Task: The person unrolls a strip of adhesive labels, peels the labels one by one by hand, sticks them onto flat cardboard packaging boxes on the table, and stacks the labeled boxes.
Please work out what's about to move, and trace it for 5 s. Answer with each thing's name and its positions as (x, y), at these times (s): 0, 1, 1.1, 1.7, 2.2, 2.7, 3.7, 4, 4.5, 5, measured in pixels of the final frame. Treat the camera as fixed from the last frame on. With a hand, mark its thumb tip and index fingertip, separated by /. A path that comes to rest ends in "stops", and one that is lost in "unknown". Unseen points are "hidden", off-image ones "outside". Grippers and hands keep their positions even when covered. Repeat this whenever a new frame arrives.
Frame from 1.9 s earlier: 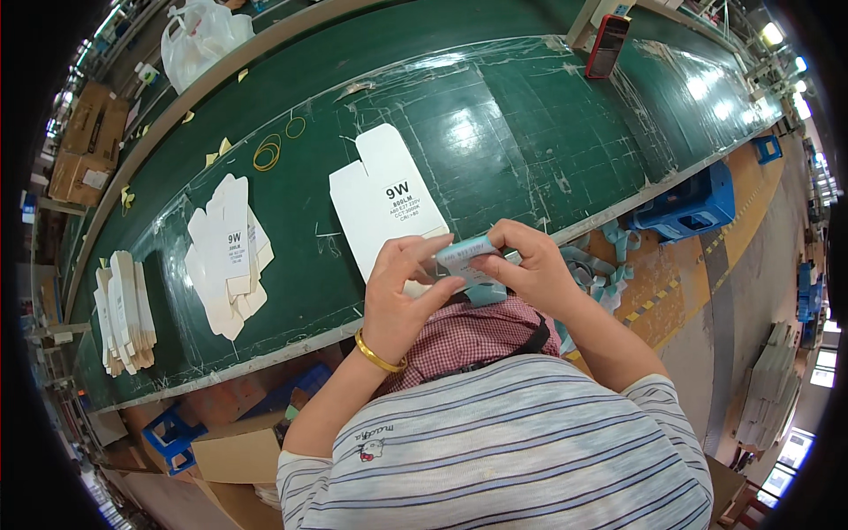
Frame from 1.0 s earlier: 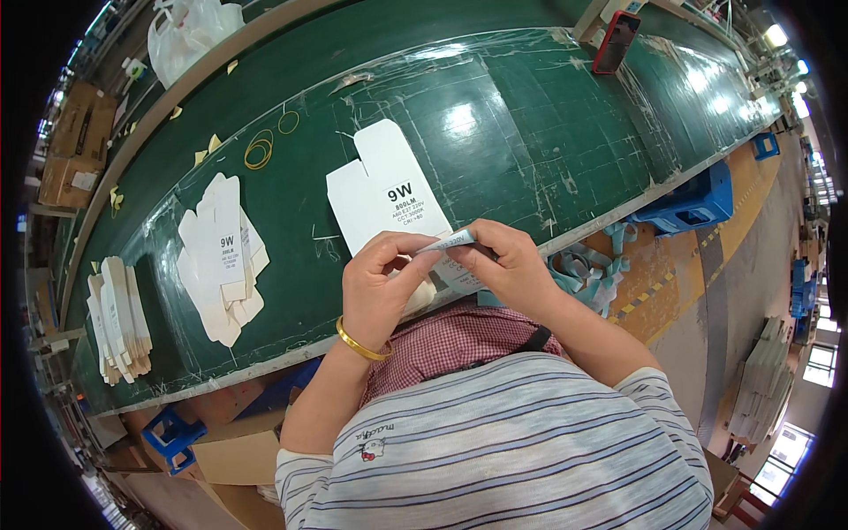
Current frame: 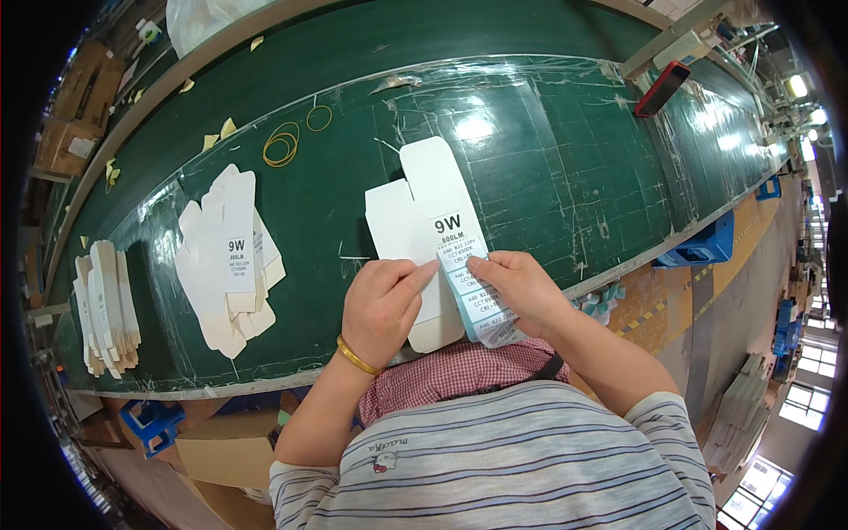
blue strip of adhesive labels: (480, 294) (481, 301) (481, 301) (480, 310) (496, 345) (520, 310) (493, 315) (519, 327) (522, 319) (485, 304)
flat white 9W box: (425, 241) (425, 241) (425, 241) (425, 241) (425, 241) (423, 223) (237, 249) stops
left hand: (415, 287)/(432, 268) (429, 281)/(453, 253) (429, 281)/(453, 253) (430, 273)/(459, 245) (447, 266)/(467, 237) (447, 272)/(446, 263) (484, 335)/(480, 292) (514, 334)/(517, 307) (502, 317)/(505, 298) (416, 280)/(416, 253)
right hand: (473, 262)/(464, 276) (471, 262)/(466, 281) (471, 262)/(465, 282) (484, 319)/(475, 323) (505, 352)/(488, 346) (529, 316)/(517, 313) (518, 337)/(509, 308) (523, 333)/(522, 307) (519, 310)/(533, 307) (485, 292)/(475, 290)

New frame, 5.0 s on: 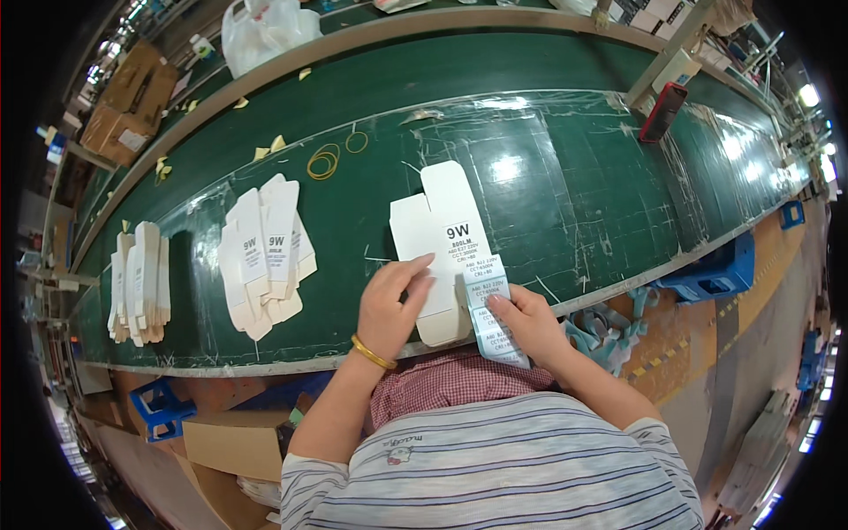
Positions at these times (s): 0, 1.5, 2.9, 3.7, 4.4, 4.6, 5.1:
blue strip of adhesive labels: (492, 313) (485, 308) (520, 339) (503, 328) (502, 317) (500, 314) (492, 311)
flat white 9W box: (441, 249) (441, 249) (439, 248) (278, 240) stops
left hand: (430, 283)/(431, 259) (433, 289)/(455, 265) (474, 275)/(481, 248) (383, 324)/(382, 302) (485, 325)/(490, 307) (475, 310)/(480, 294) (430, 275)/(437, 256)
right hand: (492, 301)/(484, 300) (483, 293)/(472, 303) (521, 334)/(508, 334) (510, 334)/(509, 329) (506, 323)/(508, 314) (501, 315)/(506, 312) (492, 294)/(482, 308)

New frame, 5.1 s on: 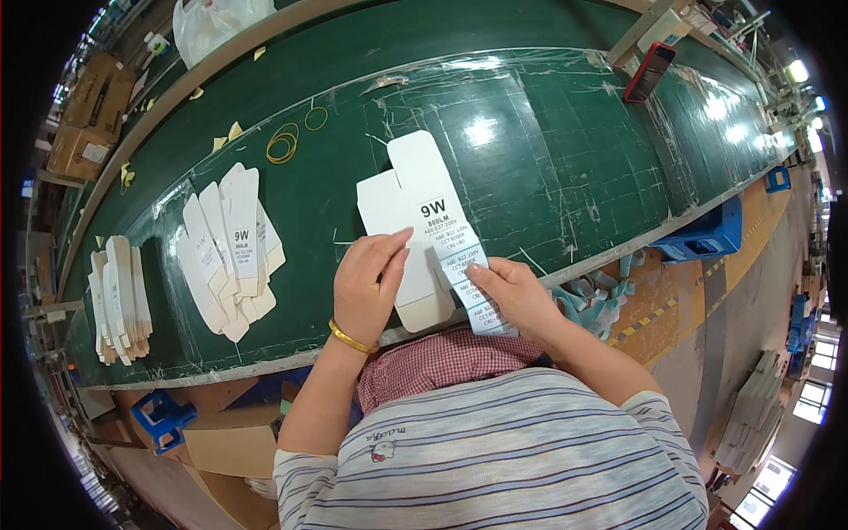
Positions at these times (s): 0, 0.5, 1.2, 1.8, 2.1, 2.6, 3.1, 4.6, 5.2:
blue strip of adhesive labels: (473, 286) (471, 286) (471, 288) (473, 288) (469, 316) (494, 327) (508, 314) (473, 288) (469, 277)
flat white 9W box: (412, 227) (412, 227) (412, 227) (412, 227) (412, 227) (412, 227) (375, 184) (241, 234) (241, 234)
left hand: (403, 253)/(408, 232) (413, 271)/(433, 246) (416, 269)/(435, 241) (424, 268)/(446, 236) (425, 262)/(446, 233) (451, 254)/(457, 213) (367, 242)/(376, 210) (441, 269)/(442, 240) (415, 275)/(431, 251)
right hand: (472, 269)/(462, 284) (468, 267)/(461, 282) (467, 266)/(459, 281) (465, 269)/(459, 282) (472, 311)/(466, 313) (500, 322)/(486, 319) (513, 303)/(498, 300) (477, 288)/(480, 288) (469, 263)/(460, 269)

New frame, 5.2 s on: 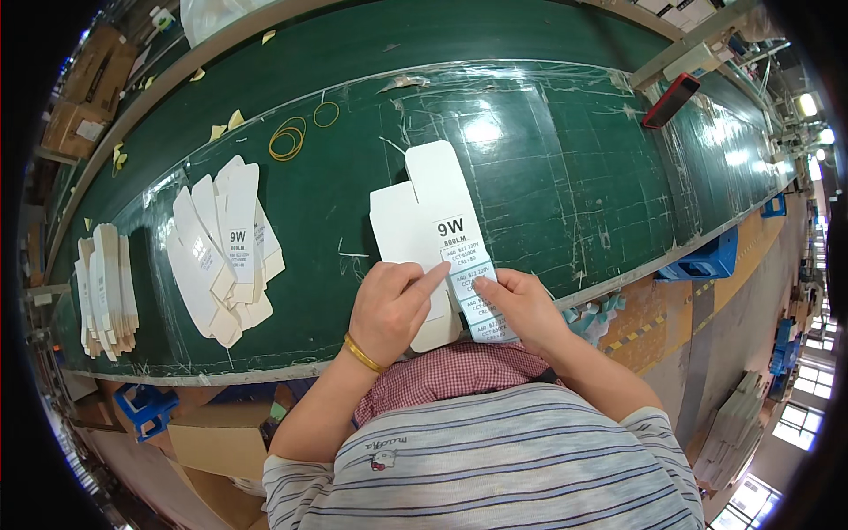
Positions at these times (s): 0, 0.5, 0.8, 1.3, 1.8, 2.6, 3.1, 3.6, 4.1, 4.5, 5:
blue strip of adhesive labels: (478, 298) (479, 297) (479, 299) (481, 300) (489, 335) (507, 328) (497, 314) (502, 323) (488, 316) (477, 301) (478, 298)
flat white 9W box: (427, 241) (427, 241) (427, 241) (427, 241) (427, 241) (404, 210) (237, 234) stops
left hand: (423, 293)/(444, 270) (427, 291)/(449, 265) (427, 290)/(448, 264) (433, 286)/(459, 257) (430, 278)/(457, 251) (387, 282)/(393, 269) (393, 333)/(391, 305) (492, 328)/(490, 306) (466, 303)/(470, 287) (421, 287)/(428, 259) (430, 299)/(451, 275)
right hand: (479, 282)/(468, 287) (479, 283)/(468, 288) (479, 282)/(468, 287) (478, 285)/(469, 293) (488, 326)/(479, 333) (506, 320)/(495, 319) (501, 321)/(496, 311) (513, 328)/(508, 305) (492, 310)/(493, 313) (482, 293)/(473, 296) (480, 287)/(470, 293)

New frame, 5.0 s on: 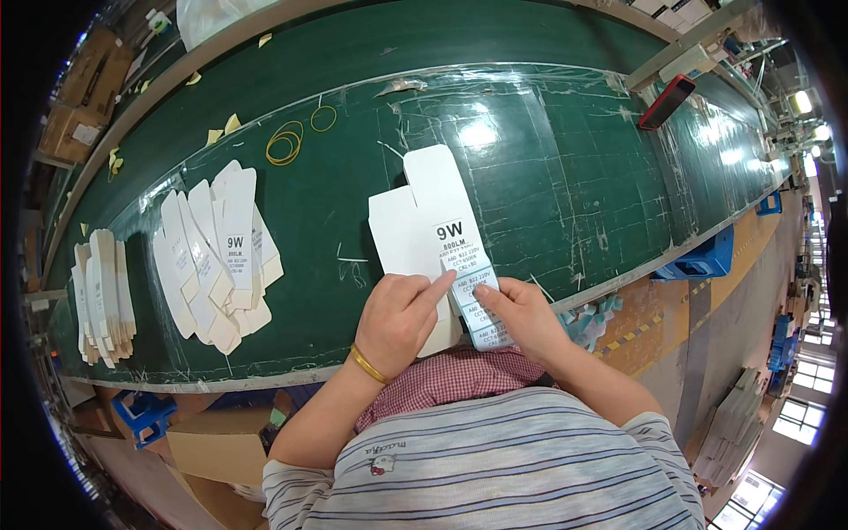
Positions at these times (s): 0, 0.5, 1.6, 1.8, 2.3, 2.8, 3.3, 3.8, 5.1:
blue strip of adhesive labels: (478, 302) (477, 302) (479, 306) (480, 306) (491, 362) (497, 359) (504, 340) (506, 340) (476, 302)
flat white 9W box: (425, 245) (425, 245) (425, 245) (425, 245) (425, 245) (420, 239) (237, 191) (235, 239) (235, 239)
left hand: (430, 303)/(451, 279) (434, 303)/(454, 270) (436, 293)/(455, 259) (435, 294)/(458, 260) (432, 290)/(456, 262) (465, 276)/(466, 257) (239, 278)/(230, 260) (491, 353)/(493, 319) (422, 292)/(435, 274)
right hand: (480, 290)/(470, 296) (479, 290)/(469, 298) (477, 289)/(468, 297) (476, 293)/(468, 302) (499, 352)/(499, 362) (506, 346)/(505, 356) (519, 331)/(515, 338) (518, 336)/(511, 324) (479, 293)/(470, 306)

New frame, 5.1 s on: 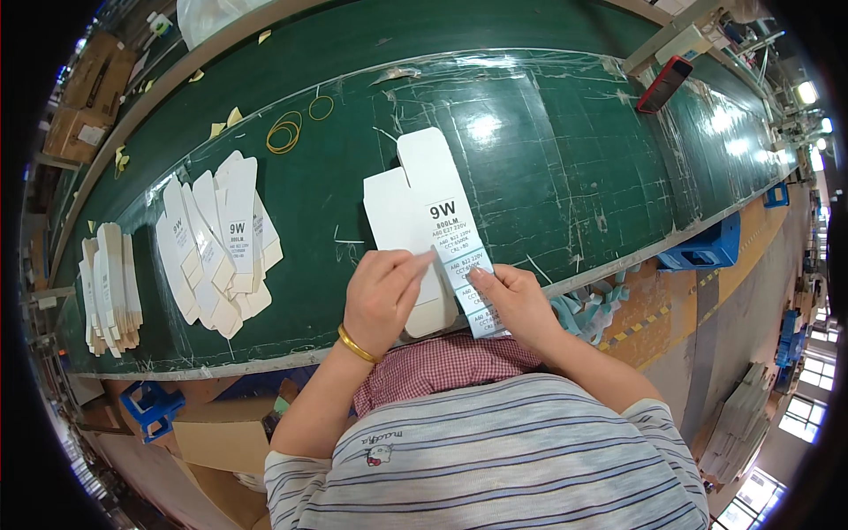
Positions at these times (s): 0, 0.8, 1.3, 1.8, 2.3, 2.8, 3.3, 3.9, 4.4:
blue strip of adhesive labels: (472, 284) (473, 287) (472, 288) (475, 293) (525, 309) (525, 305) (494, 297) (508, 305) (504, 303)
flat white 9W box: (421, 227) (421, 227) (421, 227) (421, 227) (421, 227) (421, 220) (239, 231) stops
left hand: (417, 272)/(429, 253) (429, 273)/(446, 243) (430, 271)/(448, 238) (433, 261)/(460, 231) (445, 266)/(458, 235) (444, 259)/(445, 256) (319, 299)/(314, 268) (488, 314)/(493, 287) (480, 298)/(483, 274)
right hand: (474, 274)/(466, 287) (473, 271)/(464, 283) (472, 270)/(462, 282) (484, 306)/(478, 312) (539, 309)/(523, 307) (538, 303)/(523, 306) (513, 312)/(503, 306) (507, 312)/(506, 300) (491, 305)/(490, 294)

